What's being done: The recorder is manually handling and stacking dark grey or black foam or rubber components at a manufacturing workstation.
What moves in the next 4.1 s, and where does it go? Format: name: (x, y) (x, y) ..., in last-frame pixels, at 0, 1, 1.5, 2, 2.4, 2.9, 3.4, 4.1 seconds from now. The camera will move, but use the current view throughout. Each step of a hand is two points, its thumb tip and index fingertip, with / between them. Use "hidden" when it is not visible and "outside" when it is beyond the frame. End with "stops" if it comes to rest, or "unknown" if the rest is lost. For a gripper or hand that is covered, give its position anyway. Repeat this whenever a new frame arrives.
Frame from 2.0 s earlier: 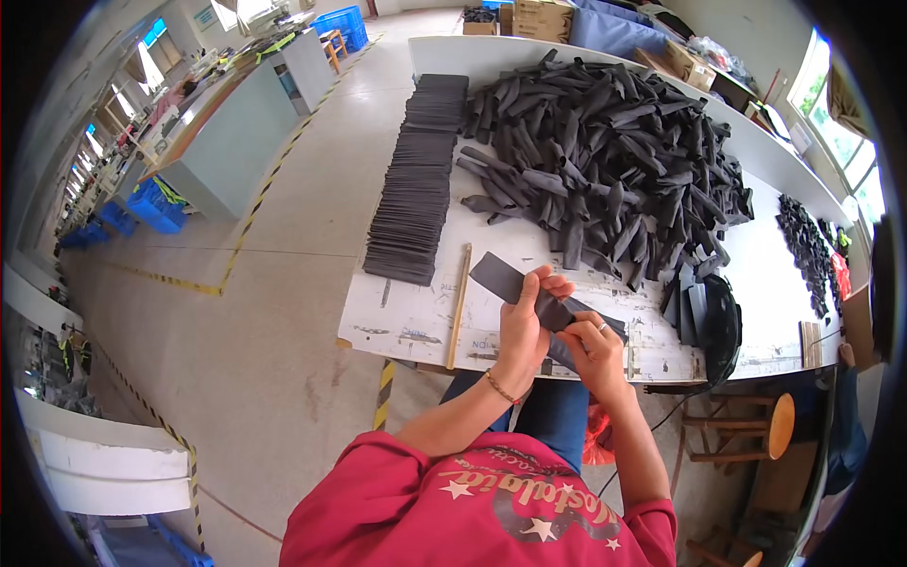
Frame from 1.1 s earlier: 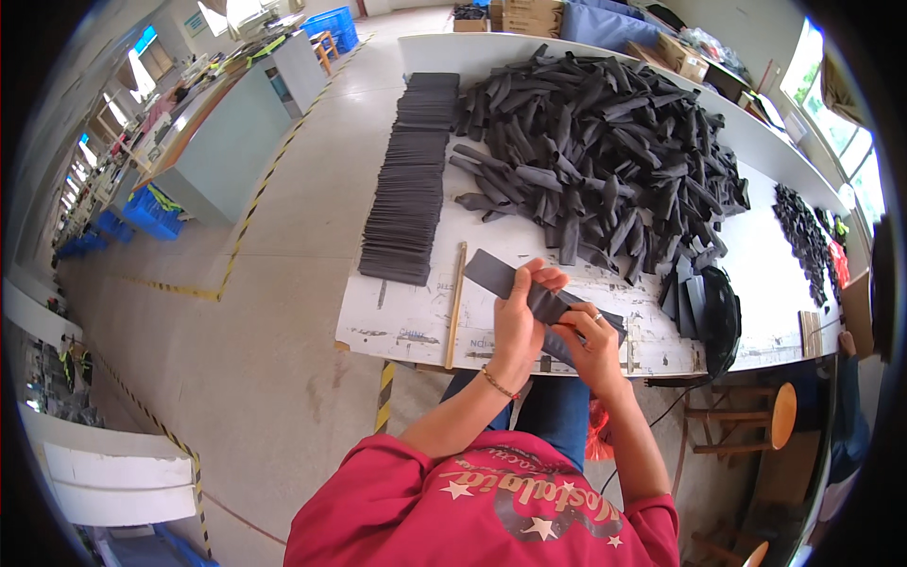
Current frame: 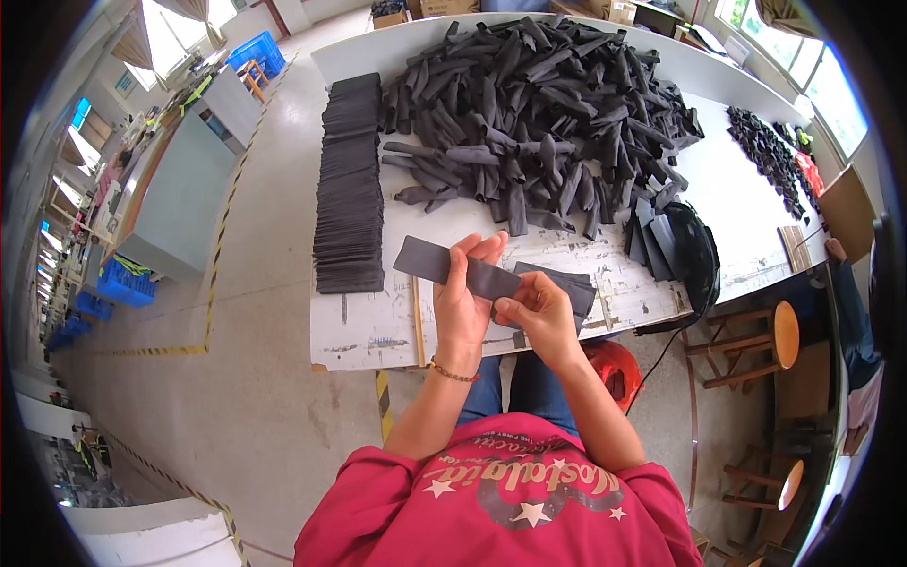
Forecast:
dark grey fabric sleeve: (458, 269) (502, 271) (513, 272) (559, 287) stops
dark grey fabric sleeve: (517, 210) (517, 210) (517, 210) (517, 210) (517, 210) (507, 206) (474, 228) (482, 257)
flat black rectangular insert: hidden hidden hidden hidden (659, 233) (655, 234) (621, 246) (544, 292)
left hand: (451, 248)/(475, 235) (455, 260)/(463, 262) (476, 266)/(479, 268) (473, 235)/(474, 236) (531, 219)/(509, 213) (496, 219)/(490, 218) (467, 228)/(482, 235) (482, 249)/(486, 253)
right hand: (499, 303)/(508, 286) (546, 304)/(534, 288) (561, 285)/(560, 277) (606, 290)/(611, 284) (658, 251)/(667, 248) (656, 258)/(661, 248) (631, 245)/(640, 227) (544, 310)/(548, 287)

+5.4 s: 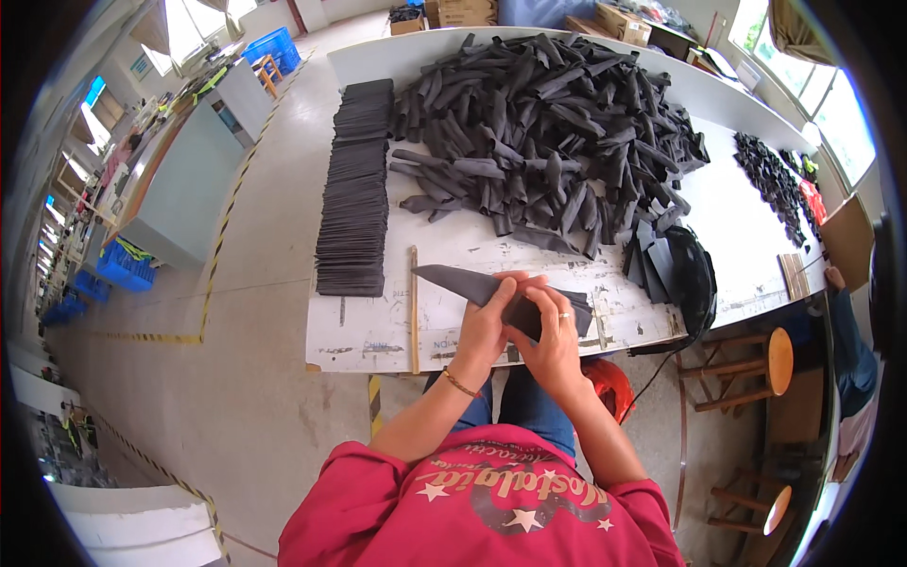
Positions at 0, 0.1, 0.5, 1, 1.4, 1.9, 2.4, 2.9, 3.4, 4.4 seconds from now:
dark grey fabric sleeve: (468, 283) (463, 282) (463, 280) (473, 282) (477, 285) (481, 280) (478, 280) (475, 279) (481, 286) (501, 280)
left hand: (509, 279)/(523, 274) (500, 274)/(515, 268) (503, 275)/(517, 269) (510, 278)/(525, 273) (489, 266)/(504, 257) (480, 262)/(500, 251) (481, 265)/(500, 254) (469, 260)/(493, 247) (462, 260)/(485, 247) (466, 273)/(470, 275)
right hand: (516, 327)/(532, 292) (527, 330)/(540, 306) (514, 323)/(525, 303) (523, 323)/(528, 312) (526, 324)/(530, 312) (529, 318)/(534, 310) (525, 315)/(528, 308) (515, 315)/(521, 308) (515, 294)/(516, 293) (556, 304)/(558, 282)

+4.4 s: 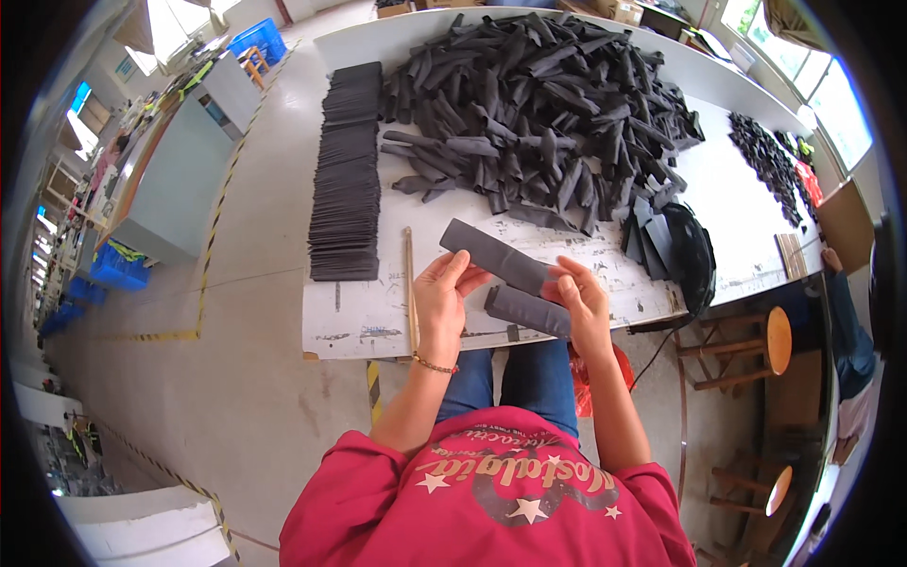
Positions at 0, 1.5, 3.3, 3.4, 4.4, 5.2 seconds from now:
dark grey fabric sleeve: (499, 259) (559, 290) stops
dark grey fabric sleeve: (541, 218) (538, 232) (491, 247) (490, 247) (472, 249) (479, 261)
flat black rectangular insert: hidden (653, 238) (565, 279) (565, 279) (526, 286) hidden
left hand: (464, 252)/(467, 254) (521, 233)/(519, 229) (492, 241)/(495, 238) (493, 242)/(496, 239) (507, 247)/(520, 247) (484, 238)/(502, 227)
right hand: (556, 281)/(557, 259) (652, 262)/(658, 253) (546, 285)/(545, 266) (546, 285)/(545, 266) (519, 302)/(529, 277) (533, 313)/(538, 292)

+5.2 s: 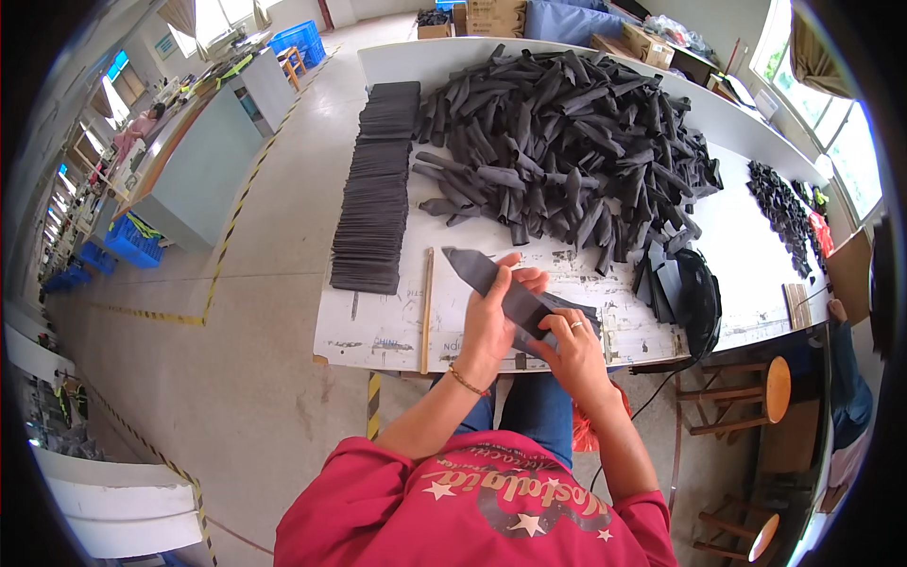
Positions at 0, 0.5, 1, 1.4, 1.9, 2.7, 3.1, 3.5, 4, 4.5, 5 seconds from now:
dark grey fabric sleeve: (497, 288) (537, 339) (520, 349) (519, 344) (475, 298) (473, 297) (470, 296) (469, 294) (468, 295) (479, 305) (511, 302)
left hand: (503, 266)/(521, 258) (547, 359)/(560, 368) (532, 366)/(547, 375) (531, 354)/(546, 360) (480, 281)/(493, 274) (494, 293)/(511, 287) (491, 292)/(509, 285) (486, 289)/(505, 282) (479, 284)/(500, 276) (436, 278)/(448, 269) (462, 266)/(471, 263)
right hand: (542, 342)/(549, 322) (554, 322)/(545, 302) (605, 283)/(599, 279) (607, 261)/(602, 256) (512, 358)/(522, 342) (523, 337)/(525, 331) (521, 334)/(522, 327) (517, 336)/(520, 327) (518, 320)/(522, 321) (519, 324)/(526, 321) (558, 304)/(557, 303)

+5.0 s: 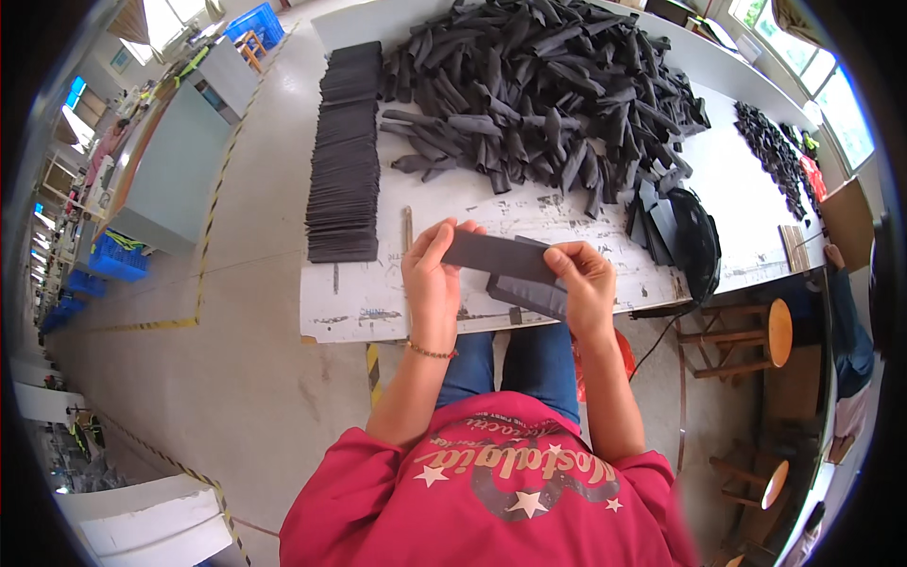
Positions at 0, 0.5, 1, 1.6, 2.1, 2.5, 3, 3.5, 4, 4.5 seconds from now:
dark grey fabric sleeve: (499, 257) (557, 275) (557, 274) (557, 274) (557, 274) (557, 274) hidden hidden hidden hidden
dark grey fabric sleeve: (574, 163) (574, 163) (574, 163) (574, 163) (583, 162) (529, 208) (502, 233) stops
flat black rectangular insert: hidden hidden (663, 220) (662, 224) (653, 219) (594, 253) (557, 271) (569, 274) (587, 274) (578, 269)
left hand: (441, 224)/(451, 219) (451, 210)/(452, 206) (463, 144)/(461, 141) (560, 142)/(548, 144) (559, 166)/(558, 165) (515, 200)/(508, 193) (495, 221)/(504, 219) (506, 224)/(508, 223) (520, 233)/(509, 219) (519, 229)/(500, 210)
right hand: (550, 254)/(549, 254) (599, 285)/(601, 285) (661, 243)/(668, 240) (661, 247)/(665, 240) (657, 227)/(667, 205) (581, 272)/(602, 258) (565, 296)/(575, 262) (565, 290)/(566, 269) (576, 281)/(575, 262) (568, 282)/(571, 255)

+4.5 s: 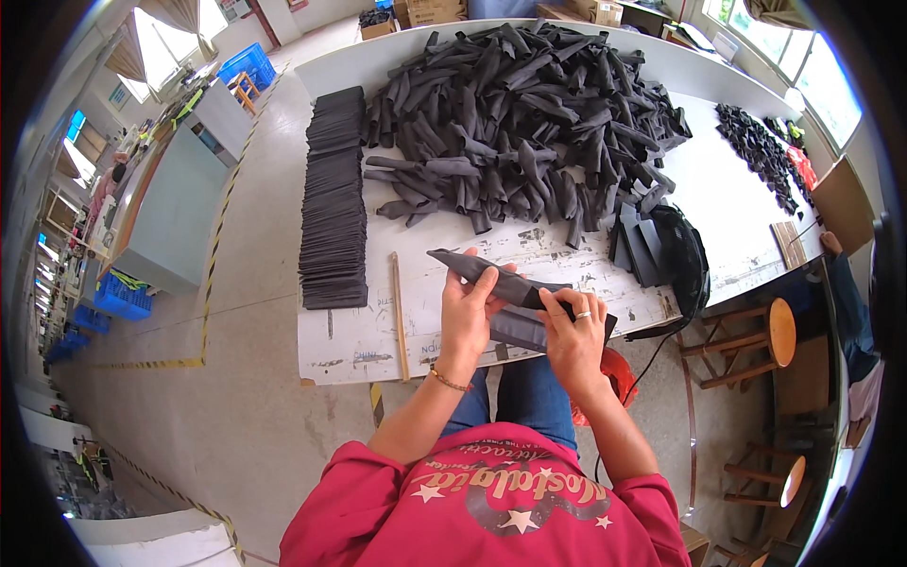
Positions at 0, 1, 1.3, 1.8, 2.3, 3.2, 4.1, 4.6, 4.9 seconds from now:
dark grey fabric sleeve: (480, 272) (449, 280) (445, 281) (441, 281) (453, 285) (456, 285) (457, 287) stops
flat black rectangular insert: (553, 303) (518, 303) (509, 301) (506, 301) (505, 302) hidden hidden hidden hidden
left hand: (492, 269)/(476, 251) (487, 269)/(502, 259) (489, 273)/(503, 263) (477, 270)/(493, 260) (489, 277)/(505, 269) (452, 263)/(472, 255) (442, 266)/(465, 253) (435, 266)/(459, 250) (443, 268)/(468, 256)
right hand: (544, 316)/(544, 290) (527, 328)/(533, 307) (515, 320)/(520, 307) (520, 324)/(526, 306) (516, 320)/(519, 312) (509, 316)/(516, 311) (502, 317)/(509, 306) (506, 299)/(509, 304) (507, 291)/(505, 300)

